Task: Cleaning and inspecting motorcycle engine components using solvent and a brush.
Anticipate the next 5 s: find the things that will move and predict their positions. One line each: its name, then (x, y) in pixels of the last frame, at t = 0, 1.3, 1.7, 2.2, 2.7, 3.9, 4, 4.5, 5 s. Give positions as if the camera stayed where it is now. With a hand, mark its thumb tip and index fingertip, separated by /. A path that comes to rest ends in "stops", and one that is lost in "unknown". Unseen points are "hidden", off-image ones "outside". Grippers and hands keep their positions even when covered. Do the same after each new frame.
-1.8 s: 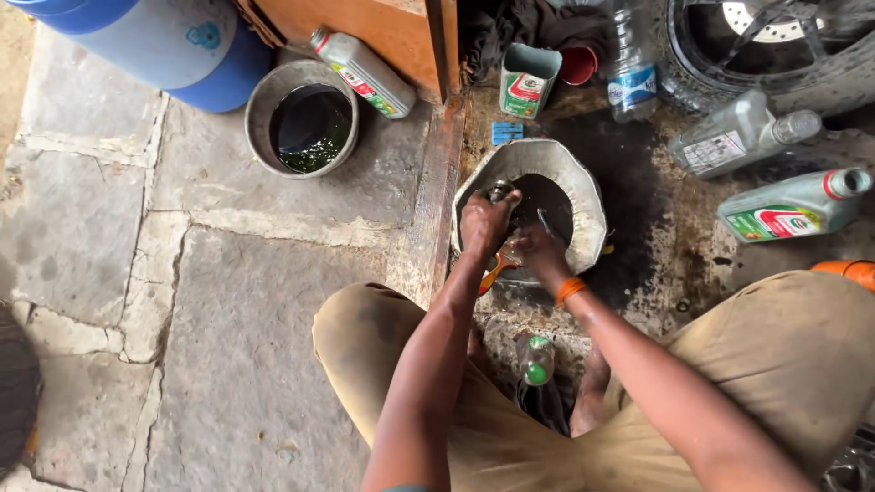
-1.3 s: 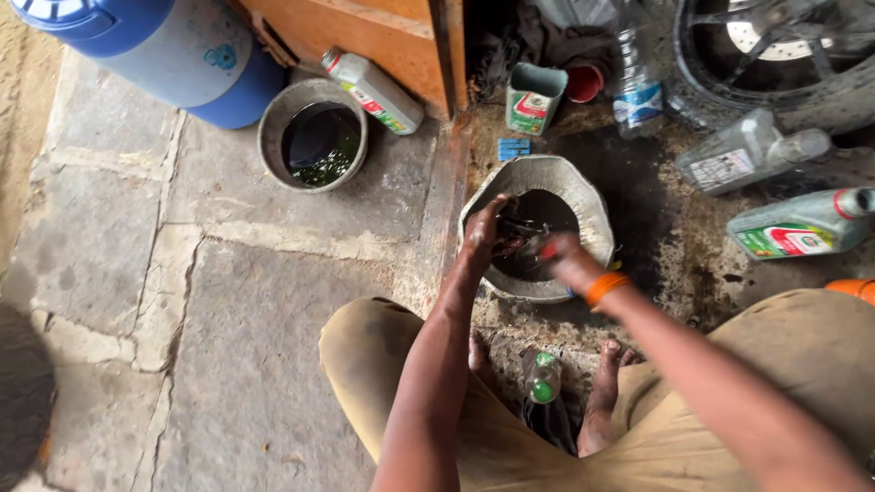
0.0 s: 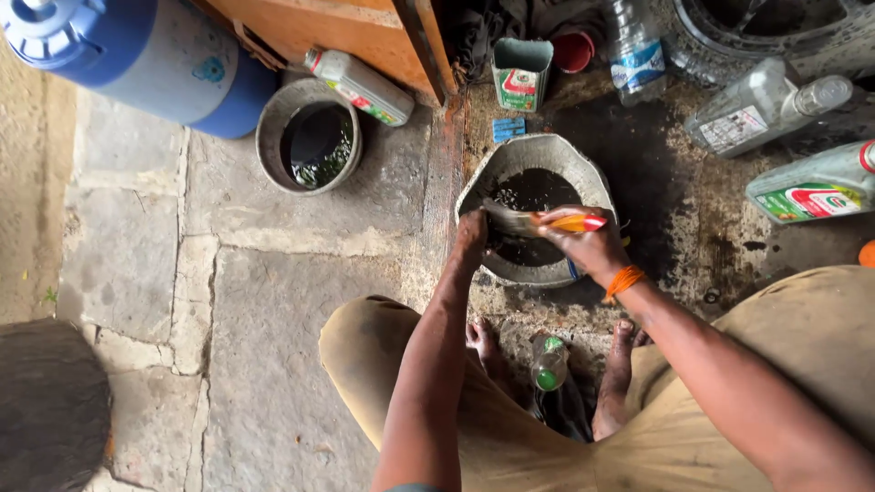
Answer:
metal gear shift drum with forks: (491, 230) (488, 231) (494, 225) (495, 233) (492, 227) (493, 219) (495, 231) (503, 231) (508, 240)
orange-handled paintbrush: (550, 221) (544, 232) (561, 232) (548, 231) (561, 215) (562, 217) (561, 216) (577, 250) (555, 294)
blue toothbrush: (570, 265) (570, 265) (570, 265) (570, 265) (570, 265) (570, 265) (570, 265) (570, 265) (490, 321)
left hand: (482, 212)/(491, 224) (484, 204)/(485, 219) (493, 206)/(496, 216) (488, 224)/(494, 220) (481, 229)/(476, 197) (472, 198)/(482, 209) (474, 200)/(483, 218) (488, 194)/(498, 191) (512, 206)/(509, 212)
right hand: (544, 232)/(541, 221) (538, 234)/(539, 225) (562, 239)/(557, 232) (542, 230)/(541, 221) (550, 222)/(549, 213) (543, 227)/(543, 217) (546, 224)/(547, 216) (577, 265)/(578, 257) (522, 278)/(520, 258)

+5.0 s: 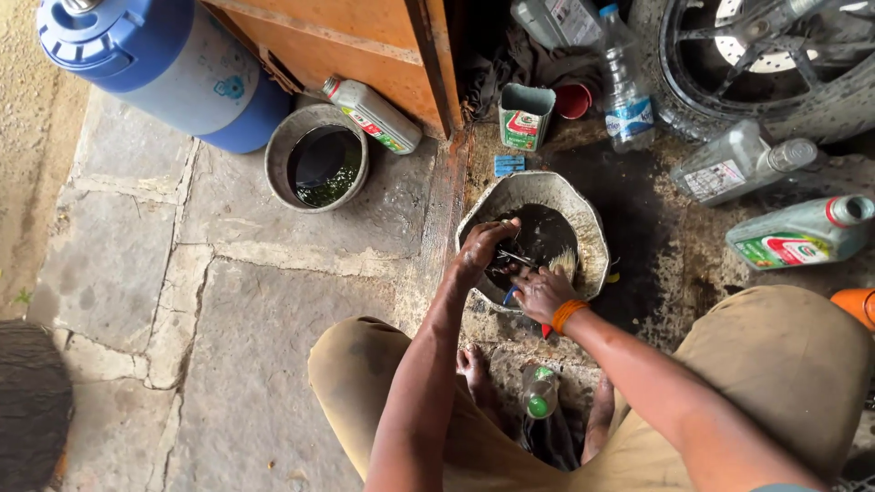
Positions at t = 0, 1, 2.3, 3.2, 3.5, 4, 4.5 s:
metal gear shift drum with forks: (506, 256) (505, 246) (511, 226) (511, 214) stops
blue toothbrush: (511, 291) (438, 300) (481, 238) (579, 190) (565, 209) (548, 204) (549, 193)
left hand: (513, 223)/(508, 230) (502, 209)/(516, 233) (529, 237)/(523, 214) (525, 232)/(513, 211) (525, 231)/(514, 211) (529, 222)/(513, 206) (521, 214)/(509, 209)
right hand: (515, 295)/(514, 277) (562, 280)/(550, 253) (550, 269)/(547, 243) (561, 262)/(558, 237) (555, 262)/(552, 236) (569, 264)/(568, 237) (566, 243)/(568, 227)

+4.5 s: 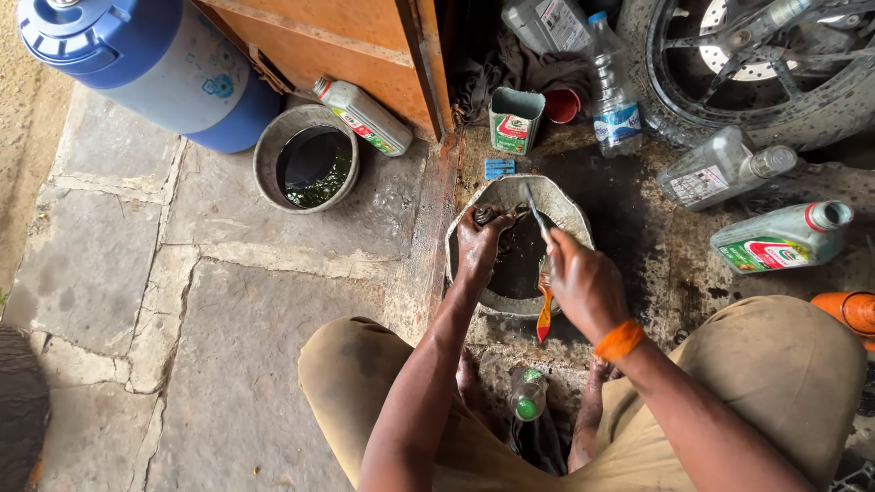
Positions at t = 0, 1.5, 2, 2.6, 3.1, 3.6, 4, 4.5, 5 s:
metal gear shift drum with forks: (492, 221) (499, 239) (501, 248) (499, 252) (496, 256) (495, 257) (490, 255) (483, 261) (478, 261)
orange-handled paintbrush: (545, 302) (545, 302) (545, 302) (545, 302) (545, 302) (515, 305) (543, 249) (548, 241) (549, 246)
blue toothbrush: (539, 217) (554, 200) (522, 261) (528, 275) (525, 246) (538, 261) (536, 247) stops
left hand: (508, 221)/(496, 216) (482, 219)/(496, 220) (481, 225)/(490, 230) (480, 229)/(492, 234) (480, 236)/(492, 240) (478, 239)/(485, 244) (480, 234)/(482, 239) (471, 236)/(476, 244) (460, 236)/(473, 237)
right hand: (552, 251)/(554, 235) (552, 239)/(546, 234) (529, 280)/(528, 261) (551, 297)/(532, 264) (552, 279)/(539, 255) (535, 306)/(527, 304) (550, 256)/(544, 252) (527, 259)/(528, 244) (529, 262)/(533, 248)

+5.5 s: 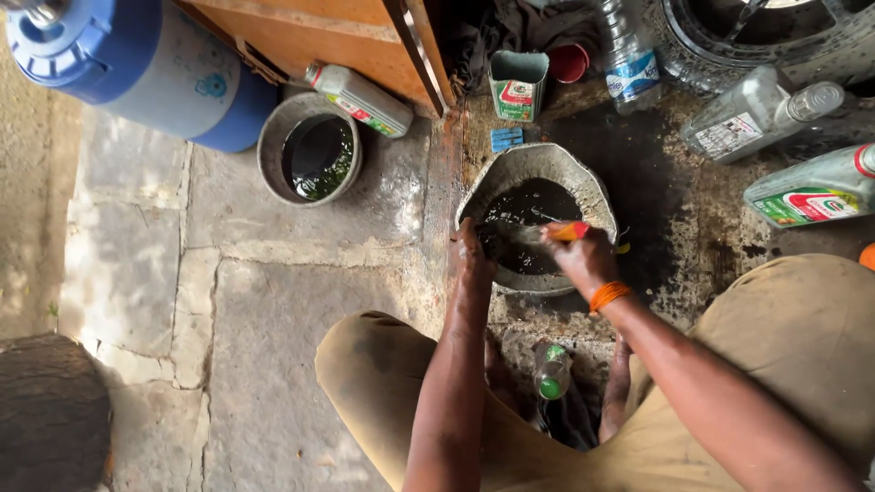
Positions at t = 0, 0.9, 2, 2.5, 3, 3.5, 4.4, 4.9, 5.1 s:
metal gear shift drum with forks: (491, 241) (484, 244) (487, 229) (486, 228) (498, 234) (495, 232) (478, 227) stops
orange-handled paintbrush: (550, 234) (543, 233) (553, 215) (563, 214) (570, 214) (570, 209) (561, 226) (524, 234) (527, 238)
left hand: (477, 224)/(482, 221) (467, 221)/(479, 223) (467, 206)/(481, 215) (464, 208)/(488, 217) (476, 212)/(486, 220) (477, 214)/(477, 207) (457, 213)/(475, 216) (449, 214)/(474, 224) (447, 211)/(474, 213)
right hand: (537, 239)/(537, 230) (528, 238)/(531, 221) (530, 225)/(536, 212) (537, 228)/(541, 213) (541, 226)/(545, 215) (540, 220)/(545, 207) (540, 233)/(544, 222) (521, 243)/(523, 228) (517, 244)/(517, 229)

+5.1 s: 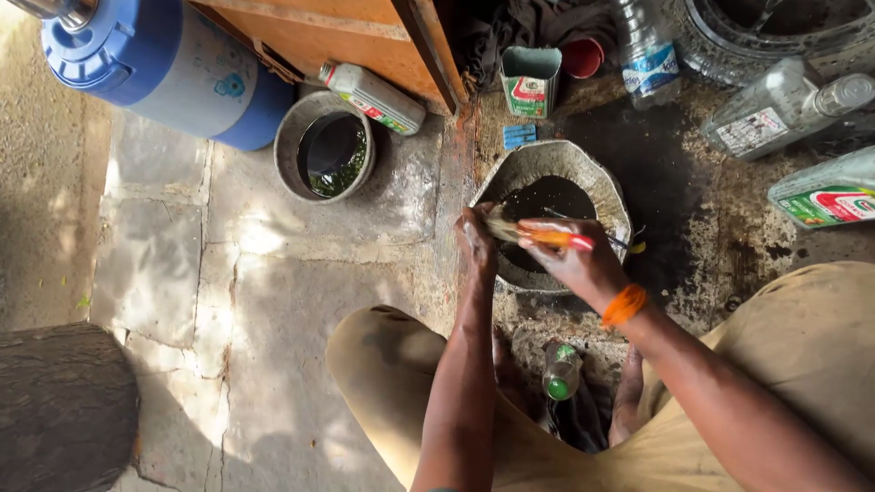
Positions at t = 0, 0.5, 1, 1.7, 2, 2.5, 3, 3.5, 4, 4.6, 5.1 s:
metal gear shift drum with forks: (489, 221) (493, 223) (495, 231) (495, 224) (495, 232) (498, 224) (509, 221) (518, 219) (527, 224) stops
orange-handled paintbrush: (539, 235) (549, 224) (534, 222) (546, 219) (552, 213) (565, 205) (544, 287) stops
blue toothbrush: (608, 239) hidden hidden hidden hidden hidden (567, 220) (586, 209) (549, 251) (552, 226) (545, 220)
left hand: (461, 208)/(489, 209) (455, 213)/(485, 205) (460, 216)/(496, 212) (458, 203)/(496, 204) (464, 204)/(497, 208) (487, 194)/(505, 202) (496, 203)/(513, 203) (515, 214)/(522, 198) (549, 248)/(541, 212) (546, 250)/(542, 202) (546, 246)/(538, 195)
right hand: (530, 242)/(531, 226) (542, 231)/(547, 216) (533, 235)/(531, 218) (542, 228)/(547, 208) (551, 219)/(550, 203) (558, 211)/(559, 193) (584, 238)/(575, 233) (608, 225)/(597, 224) (582, 272)/(564, 242) (583, 290)/(571, 250) (579, 279)/(564, 240)

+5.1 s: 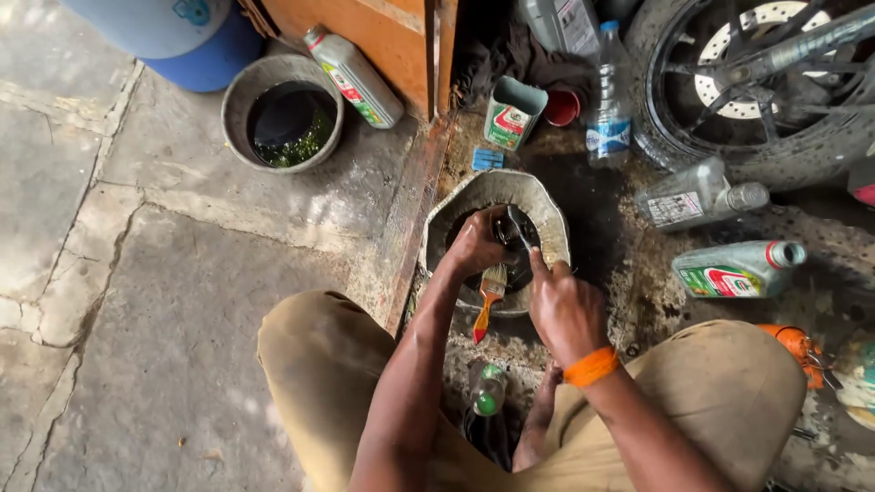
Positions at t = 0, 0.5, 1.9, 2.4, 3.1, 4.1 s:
metal gear shift drum with forks: (503, 232) (500, 222) (527, 269) (500, 258) (497, 245) (491, 250)
blue toothbrush: (522, 235) (527, 232) (561, 221) (548, 261) (502, 286) (499, 284)
left hand: (514, 259)/(516, 212) (513, 252)/(513, 204) (513, 259)/(530, 236) (474, 238)/(506, 227) (452, 235)/(491, 227) (452, 228)/(492, 228)
right hand: (544, 294)/(540, 255) (549, 295)/(544, 257) (568, 264)/(565, 246) (564, 311)/(566, 275) (506, 347)/(512, 307) (509, 345)/(513, 318)

